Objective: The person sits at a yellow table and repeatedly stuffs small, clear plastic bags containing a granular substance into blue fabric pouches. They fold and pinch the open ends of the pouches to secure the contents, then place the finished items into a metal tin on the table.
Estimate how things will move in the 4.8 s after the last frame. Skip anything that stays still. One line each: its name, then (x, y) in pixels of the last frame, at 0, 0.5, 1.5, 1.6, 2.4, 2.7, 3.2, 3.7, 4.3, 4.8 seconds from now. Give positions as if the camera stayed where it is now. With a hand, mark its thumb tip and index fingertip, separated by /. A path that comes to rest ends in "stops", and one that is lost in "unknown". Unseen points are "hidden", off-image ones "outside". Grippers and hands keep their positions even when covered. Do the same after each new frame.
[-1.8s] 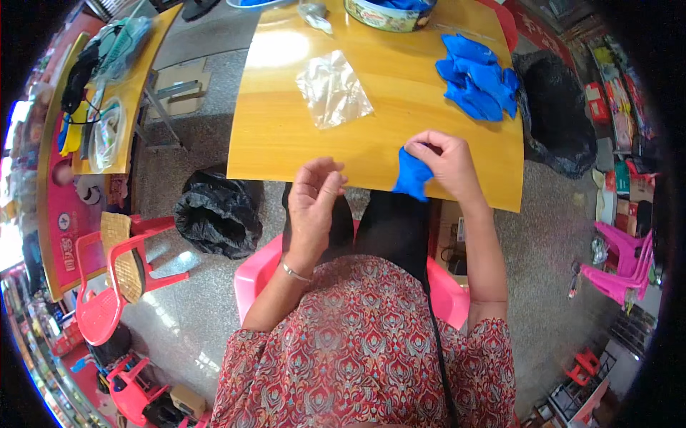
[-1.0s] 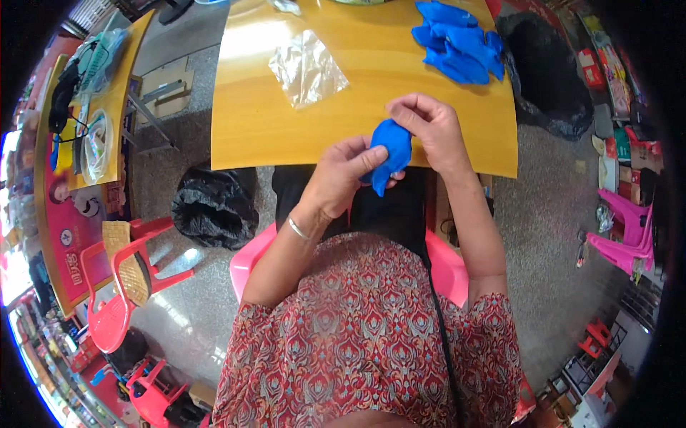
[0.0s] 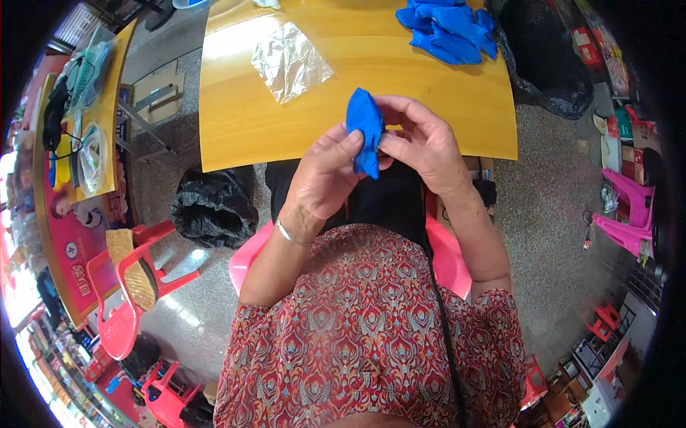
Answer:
blue fabric pouch: (364, 129) (369, 133) (363, 129) (361, 131) (364, 127) (368, 129) (343, 134) (359, 134) stops
left hand: (353, 132)/(372, 122) (377, 141)/(380, 127) (356, 137)/(349, 116) (354, 136)/(349, 114) (343, 135)/(348, 123) (331, 131)/(338, 121) (316, 132)/(318, 118) (325, 126)/(326, 114) (351, 133)/(340, 98) (366, 139)/(340, 89)
right hand: (381, 137)/(373, 102) (394, 125)/(381, 109) (377, 144)/(374, 118) (377, 148)/(373, 118) (389, 131)/(394, 122) (392, 128)/(401, 122) (382, 152)/(365, 131) (374, 154)/(383, 133) (373, 147)/(373, 128) (380, 148)/(375, 126)

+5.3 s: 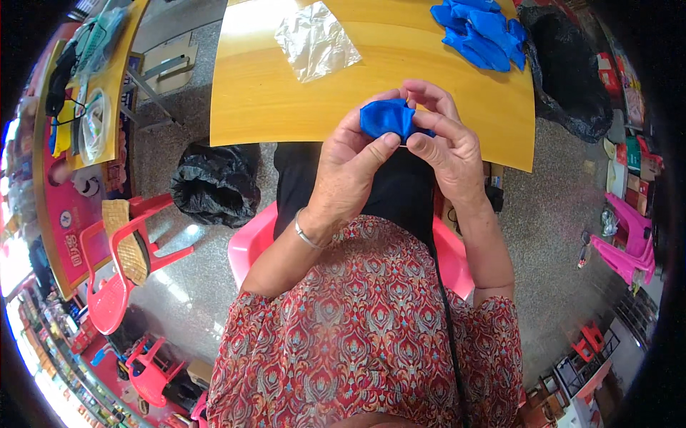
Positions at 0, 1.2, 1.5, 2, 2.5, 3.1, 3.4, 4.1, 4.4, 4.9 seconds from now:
blue fabric pouch: (389, 120) (400, 135) (398, 134) (407, 132) (411, 132) (427, 113) (424, 114) (484, 38) (489, 33) hidden
left hand: (399, 135)/(394, 98) (395, 141)/(394, 135) (396, 143)/(391, 132) (409, 155)/(404, 136) (400, 153)/(396, 140) (397, 155)/(399, 145) (388, 152)/(391, 145) (372, 143)/(375, 135) (369, 139)/(372, 129) (370, 138)/(373, 126)
right hand: (408, 144)/(403, 122) (406, 116)/(405, 111) (393, 133)/(391, 125) (412, 112)/(404, 116) (429, 108)/(415, 106) (454, 109)/(454, 102) (448, 113)/(455, 104) (495, 40)/(495, 43) (502, 20)/(506, 17) outside

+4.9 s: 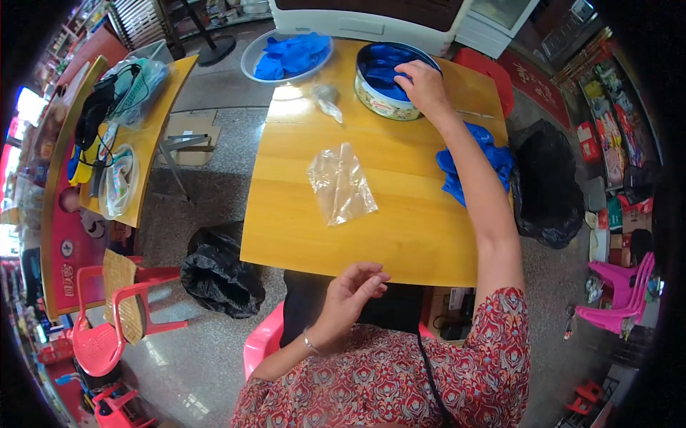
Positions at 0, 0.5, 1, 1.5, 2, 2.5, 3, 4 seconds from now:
blue fabric pouch: hidden (411, 68) (405, 218) (372, 256) (364, 256) (360, 261) (374, 268) (380, 280)
left hand: (377, 279)/(379, 268) (367, 271)/(371, 259) (354, 253)/(358, 240) (351, 254)/(359, 254) (346, 252)/(352, 248) (357, 268)/(344, 243) (340, 258)/(350, 257) (361, 271)/(371, 270)
right hand: (395, 81)/(397, 72) (417, 61)/(412, 62) (409, 202)/(395, 193) (381, 235)/(369, 223) (388, 267)/(385, 248) (385, 273)/(386, 260) (394, 275)/(395, 262) (401, 254)/(396, 244)

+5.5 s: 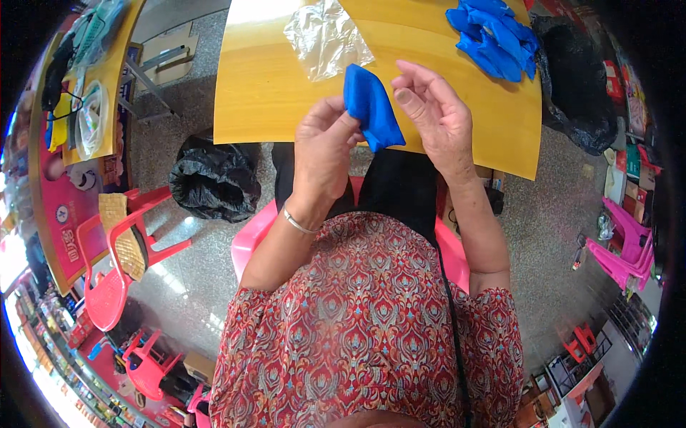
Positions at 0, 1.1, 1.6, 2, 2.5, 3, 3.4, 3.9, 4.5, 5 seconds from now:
blue fabric pouch: (371, 107) (368, 103) (373, 107) (367, 99) (364, 90) (368, 88) (370, 105) (364, 98) (315, 94) (283, 89)
left hand: (358, 111)/(361, 105) (353, 107)/(364, 110) (366, 113)/(374, 114) (373, 114)/(365, 111) (349, 115)/(345, 105) (365, 126)/(369, 115) (372, 127)/(376, 117) (338, 99)/(355, 90) (293, 90)/(316, 79) (276, 91)/(296, 79)
right hand: (397, 93)/(396, 73) (381, 116)/(389, 100) (385, 111)/(389, 107) (388, 108)/(390, 104) (374, 111)/(377, 108) (375, 101)/(379, 104) (386, 100)/(389, 98) (380, 94)/(378, 96) (343, 2)/(347, 2) outside

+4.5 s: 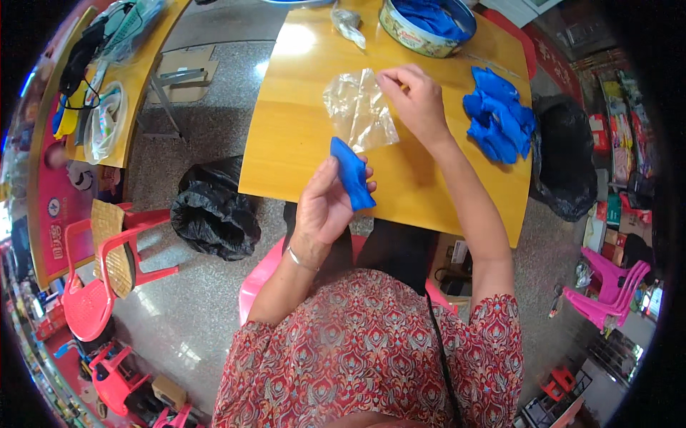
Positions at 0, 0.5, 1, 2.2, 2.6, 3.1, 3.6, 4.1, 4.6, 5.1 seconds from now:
blue fabric pouch: (352, 173) (333, 169) (399, 163) (415, 176) stops
small clear bag of granules: (347, 25) (347, 19) (446, 104) (431, 197) (446, 205) (434, 195) (436, 216) stops
left hand: (325, 160)/(347, 152) (312, 159)/(330, 150) (407, 162)/(393, 130) (410, 181)/(408, 176) (424, 195)/(425, 191) (415, 196)/(407, 179) (428, 217)/(419, 196) (431, 214)/(430, 202) (433, 217)/(434, 203) (427, 227)/(425, 209)
right hand: (381, 80)/(384, 79) (347, 24)/(354, 16) (464, 105)/(448, 93) (447, 197)/(437, 186) (462, 188)/(451, 177) (465, 199)/(462, 186) (439, 214)/(436, 198) (450, 214)/(447, 196) (452, 224)/(456, 198) (449, 230)/(445, 205)

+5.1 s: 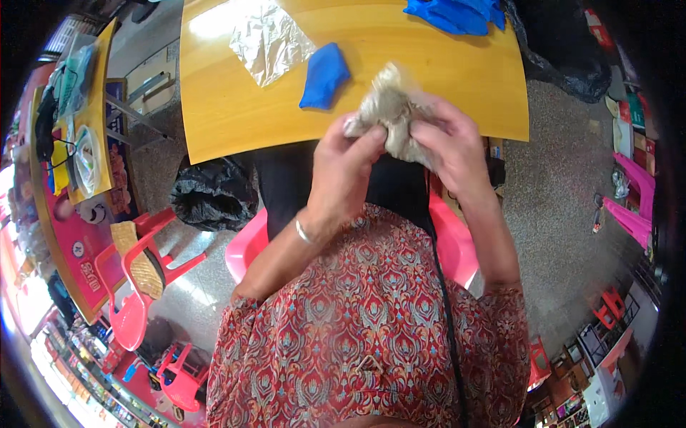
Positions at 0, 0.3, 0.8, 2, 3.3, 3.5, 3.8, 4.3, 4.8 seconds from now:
blue fabric pouch: (324, 76) (324, 76) (324, 76) (324, 76) (339, 75) (345, 79) (356, 80) (350, 76) (357, 86)
small clear bag of granules: (391, 116) (394, 129) (398, 132) (396, 144) (369, 112) (373, 114) (379, 119) (380, 116) (392, 113)
left hand: (376, 129)/(372, 109) (382, 127)/(388, 113) (375, 126)/(389, 121) (374, 130)/(383, 131) (331, 82)/(332, 84) (338, 85)/(340, 86) (341, 88)/(343, 89) (351, 89)/(352, 88) (359, 101)/(354, 100)
right hand: (412, 126)/(402, 99) (418, 126)/(402, 105) (417, 116)/(401, 112) (398, 138)/(393, 121) (360, 104)/(356, 92) (358, 103)/(358, 89) (370, 109)/(365, 93) (372, 103)/(366, 90) (379, 98)/(377, 86)

